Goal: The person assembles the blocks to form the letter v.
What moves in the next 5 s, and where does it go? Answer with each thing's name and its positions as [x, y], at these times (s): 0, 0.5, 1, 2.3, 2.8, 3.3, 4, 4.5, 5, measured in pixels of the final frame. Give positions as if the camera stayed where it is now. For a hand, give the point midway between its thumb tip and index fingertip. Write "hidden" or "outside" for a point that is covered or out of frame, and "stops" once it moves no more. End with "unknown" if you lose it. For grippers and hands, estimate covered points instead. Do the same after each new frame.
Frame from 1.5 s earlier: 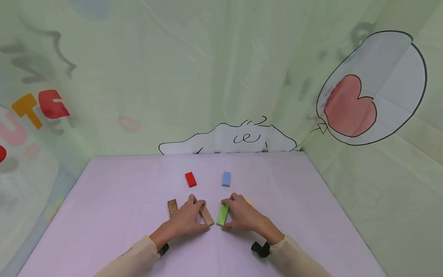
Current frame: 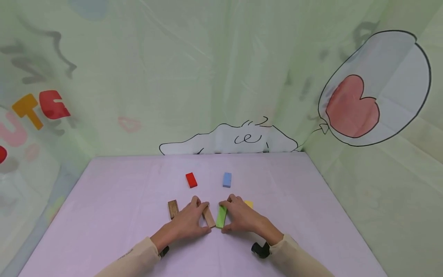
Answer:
right hand: [230, 217] [230, 218] [230, 219] [235, 201] [242, 185] [239, 181] stops

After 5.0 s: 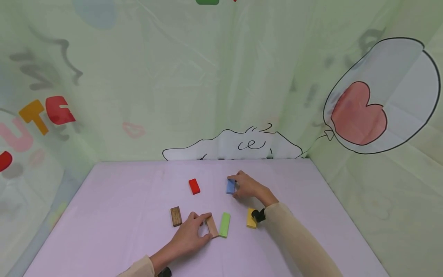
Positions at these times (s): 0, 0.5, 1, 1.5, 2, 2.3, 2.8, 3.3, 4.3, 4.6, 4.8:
blue block: [230, 186] [230, 187] [231, 188] [231, 191] [231, 193] [231, 196] [231, 200] [230, 203] stops
right hand: [240, 187] [240, 187] [241, 188] [240, 191] [241, 194] [241, 196] [241, 201] [240, 204] stops

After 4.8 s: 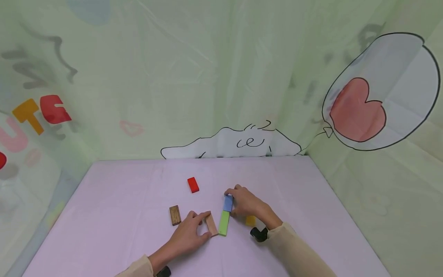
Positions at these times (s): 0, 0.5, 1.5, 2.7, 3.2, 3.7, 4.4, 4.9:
yellow block: [250, 220] [250, 220] [250, 220] [250, 220] [251, 215] [250, 215] [250, 212] [248, 207]
right hand: [237, 205] [237, 205] [238, 205] [260, 216] [261, 218] [260, 218] [260, 215] [259, 210]

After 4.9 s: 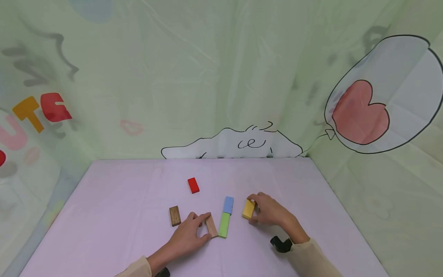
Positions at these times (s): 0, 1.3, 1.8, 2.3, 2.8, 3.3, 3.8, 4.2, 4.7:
yellow block: [248, 209] [242, 197] [239, 193] [236, 189] [233, 188] stops
right hand: [259, 212] [252, 198] [249, 193] [246, 190] [243, 189] stops

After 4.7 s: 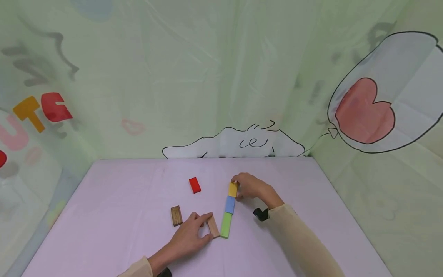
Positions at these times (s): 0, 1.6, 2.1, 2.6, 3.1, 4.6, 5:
right hand: [244, 191] [244, 191] [246, 188] [244, 190] [241, 201] [237, 213] [237, 214]

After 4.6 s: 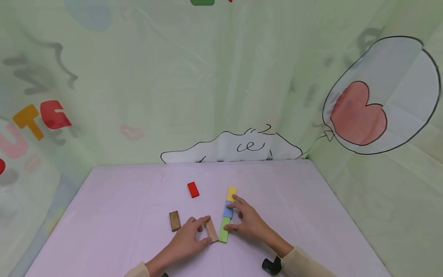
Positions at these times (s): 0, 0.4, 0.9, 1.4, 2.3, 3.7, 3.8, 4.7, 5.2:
dark brown wooden block: [175, 221] [175, 221] [175, 221] [175, 221] [175, 221] [184, 214] [185, 214] [192, 210] [198, 209]
left hand: [223, 228] [219, 225] [203, 219] [185, 220] [186, 222] [195, 215] [196, 214] [203, 210] [209, 210]

